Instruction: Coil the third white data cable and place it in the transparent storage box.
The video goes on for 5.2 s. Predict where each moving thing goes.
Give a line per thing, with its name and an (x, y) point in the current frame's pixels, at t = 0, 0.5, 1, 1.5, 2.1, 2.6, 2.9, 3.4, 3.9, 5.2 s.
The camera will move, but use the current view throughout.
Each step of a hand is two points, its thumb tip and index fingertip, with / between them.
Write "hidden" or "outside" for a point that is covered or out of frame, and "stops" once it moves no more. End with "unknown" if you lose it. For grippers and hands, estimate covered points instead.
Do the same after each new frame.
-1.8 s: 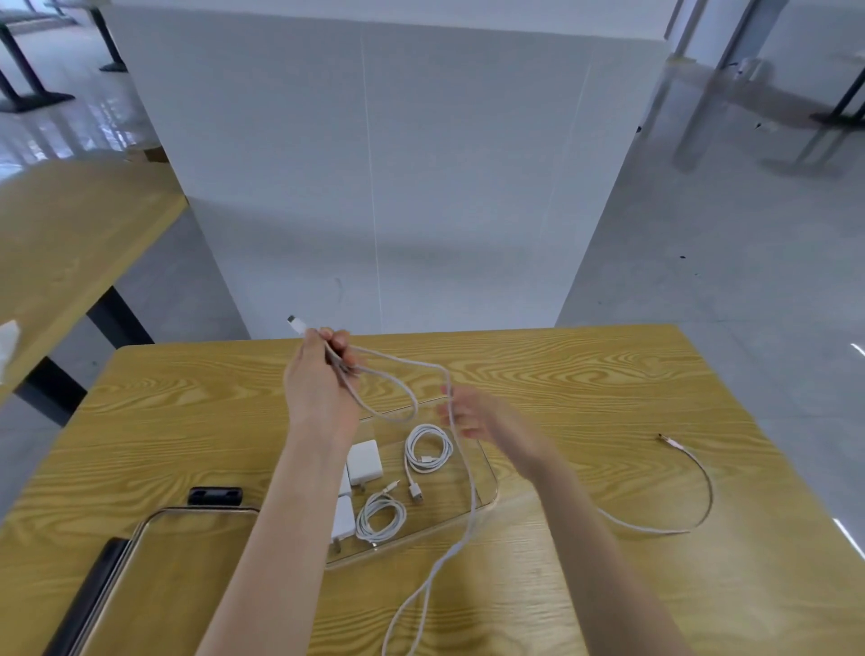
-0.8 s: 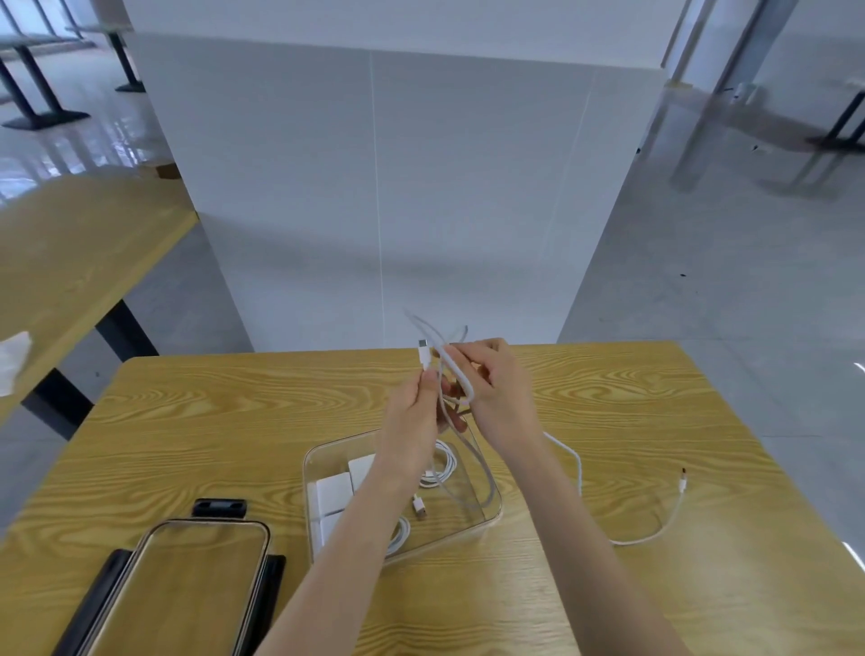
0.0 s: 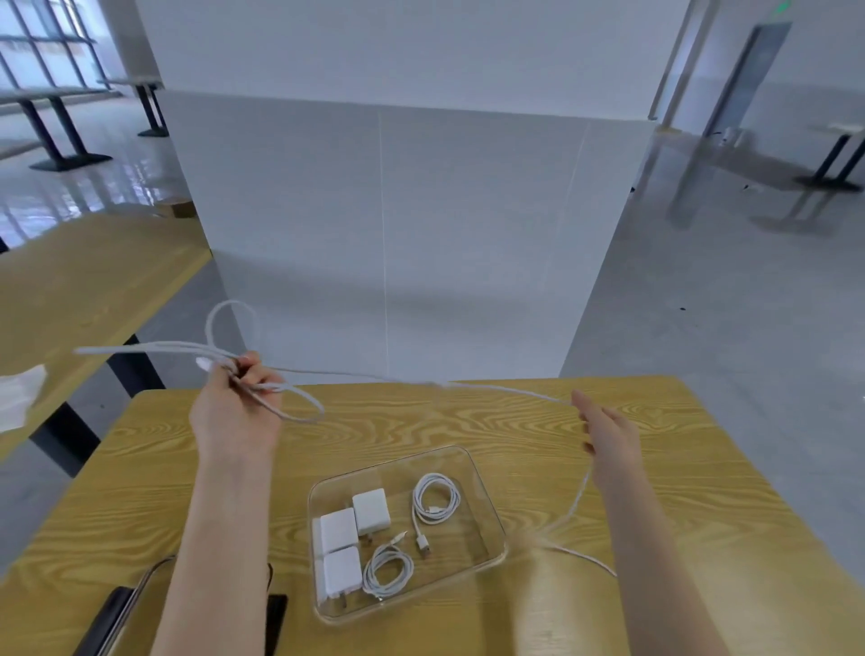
long white data cable: (270, 379) (315, 358) (409, 380) (384, 374) (350, 372) (363, 385) (287, 374) (296, 387) (435, 397) (251, 381)
left hand: (233, 360)/(237, 359) (273, 321)/(284, 324) (383, 332)/(397, 346) (358, 326)/(367, 343) (325, 331)/(326, 344) (340, 335)/(343, 349) (264, 346)/(252, 352) (240, 364)/(258, 361) (371, 363)/(397, 383) (175, 354)/(200, 359)
right hand: (566, 394)/(566, 413) (567, 450)/(561, 439) (411, 393)/(405, 387) (450, 408)/(439, 389) (509, 392)/(500, 369) (406, 388)/(390, 395) (441, 401)/(451, 415) (508, 392)/(508, 417) (431, 393)/(431, 414) (554, 409)/(544, 443)

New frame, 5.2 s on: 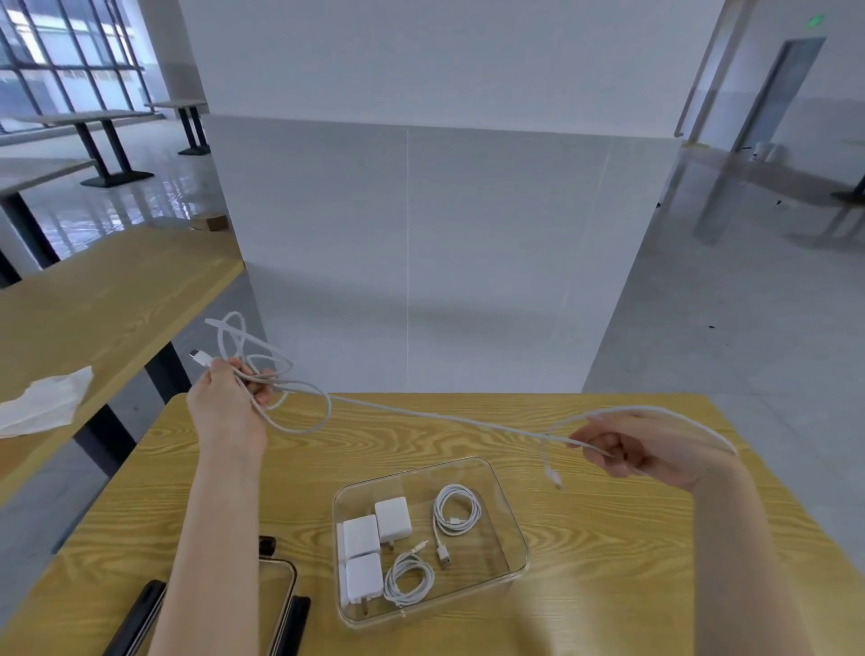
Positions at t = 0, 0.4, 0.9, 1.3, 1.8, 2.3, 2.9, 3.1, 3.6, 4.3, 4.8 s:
long white data cable: (291, 385) (283, 391) (506, 431) (486, 426) (518, 466) (519, 553) (534, 531) (501, 513) (486, 517) (483, 515) (447, 475)
left hand: (221, 358)/(244, 363) (213, 357)/(242, 364) (434, 366)/(454, 396) (435, 370)/(467, 375) (463, 419)/(483, 447) (479, 434)/(497, 457) (464, 393)/(492, 396) (431, 389)/(458, 387) (418, 354)/(431, 396) (434, 411)/(465, 434) (429, 385)/(461, 400)
right hand: (580, 422)/(569, 455) (597, 459)/(604, 468) (490, 391)/(479, 397) (454, 398)/(452, 418) (530, 448)/(518, 452) (552, 555)/(563, 559) (493, 394)/(459, 397) (456, 406)/(429, 434) (455, 457)/(459, 475) (449, 427)/(445, 462) (440, 472)/(426, 496)

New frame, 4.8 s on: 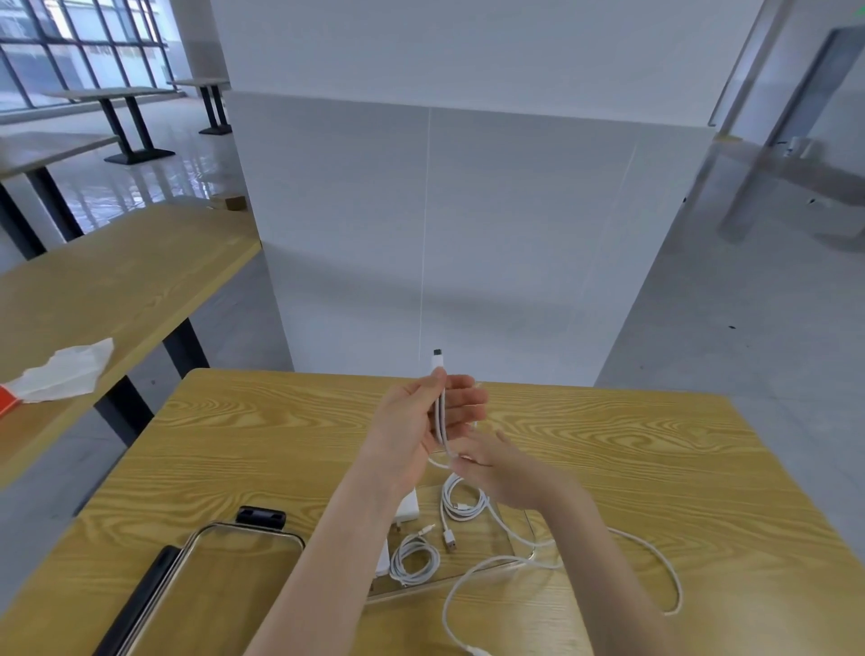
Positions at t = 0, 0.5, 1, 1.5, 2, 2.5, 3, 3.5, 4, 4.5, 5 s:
long white data cable: (459, 460) (487, 454) (436, 425) (475, 459) (495, 446) (437, 414) (454, 431) (466, 428) (425, 405) (448, 402) (435, 394)
left hand: (446, 369)/(478, 385) (463, 421)/(480, 446) (428, 368)/(456, 375) (455, 381)/(482, 407) (459, 401)/(480, 415) (432, 373)/(456, 379) (450, 373)/(481, 393) (465, 413)/(482, 435) (411, 362)/(437, 369) (438, 355)/(471, 365) (415, 346)/(452, 351)
right hand: (451, 458)/(437, 480) (474, 401)/(488, 403) (439, 438)/(430, 466) (457, 438)/(515, 449) (482, 380)/(466, 402) (437, 449)/(425, 469) (476, 438)/(484, 462) (483, 394)/(489, 410) (432, 426)/(428, 450) (426, 440)/(440, 481) (442, 465)/(460, 487)

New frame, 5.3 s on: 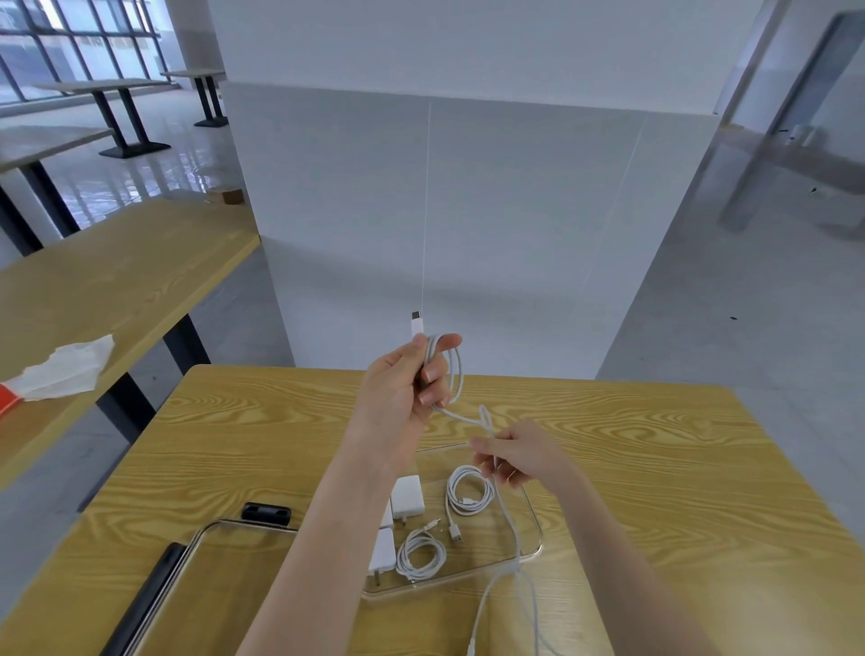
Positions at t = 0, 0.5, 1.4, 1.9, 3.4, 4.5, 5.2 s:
long white data cable: (450, 390) (456, 393) (442, 392) (482, 422) (434, 382) (453, 400) (490, 431)
left hand: (424, 335)/(463, 344) (434, 338)/(474, 351) (425, 347)/(462, 358) (479, 391)/(505, 421) (413, 345)/(445, 347) (420, 360)/(454, 377) (486, 410)/(502, 444)
right hand: (468, 442)/(477, 466) (510, 457)/(499, 440) (419, 448)/(403, 458) (489, 429)/(489, 446) (436, 461)/(446, 473) (484, 395)/(479, 428) (509, 366)/(501, 380)

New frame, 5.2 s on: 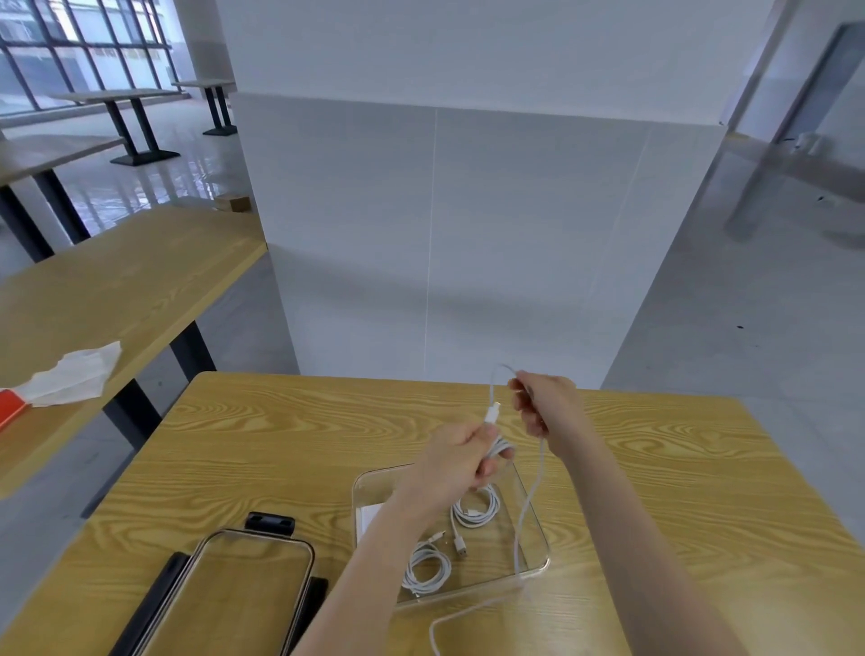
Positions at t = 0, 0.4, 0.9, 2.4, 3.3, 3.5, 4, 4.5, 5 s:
long white data cable: (497, 444) (451, 414) (434, 408) (429, 407) (466, 437) (438, 409) (456, 393) (482, 439) (455, 412)
left hand: (493, 423)/(510, 458) (439, 399)/(467, 412) (422, 379)/(451, 382) (416, 378)/(448, 384) (462, 417)/(474, 445) (428, 383)/(462, 397) (427, 355)/(469, 358) (481, 413)/(502, 448) (444, 392)/(464, 419)
right hand: (516, 377)/(508, 392) (492, 383)/(482, 398) (460, 451)/(461, 475) (435, 457)/(437, 492) (484, 398)/(483, 416) (472, 400)/(466, 429) (442, 442)/(498, 479) (486, 403)/(485, 418) (470, 405)/(456, 398)

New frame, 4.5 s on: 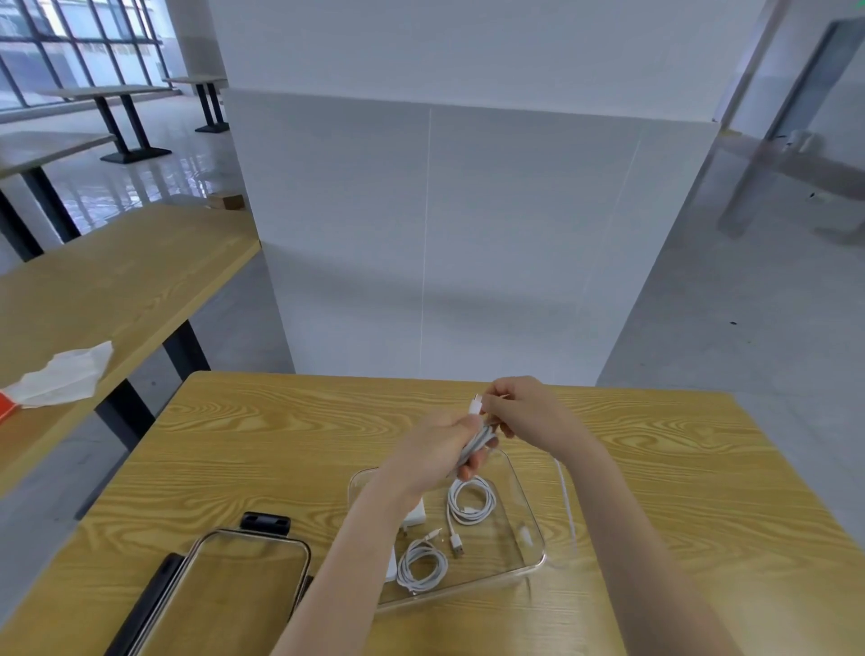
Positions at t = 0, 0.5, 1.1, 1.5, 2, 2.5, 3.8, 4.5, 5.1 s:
long white data cable: (477, 437) (451, 410) (465, 409) (462, 460) (447, 440) (455, 433) (441, 414) (448, 419) (454, 426)
left hand: (476, 411)/(497, 445) (439, 390)/(459, 417) (452, 366)/(492, 385) (471, 435)/(487, 462) (439, 407)/(470, 430) (449, 405)/(475, 429) (403, 379)/(434, 406) (426, 380)/(436, 432) (420, 383)/(428, 431)
right hand: (481, 401)/(480, 416) (465, 402)/(451, 395) (462, 470)/(454, 480) (475, 402)/(485, 415) (484, 395)/(472, 418) (483, 395)/(470, 417) (461, 405)/(460, 407) (455, 417)/(457, 422) (456, 424)/(446, 406)

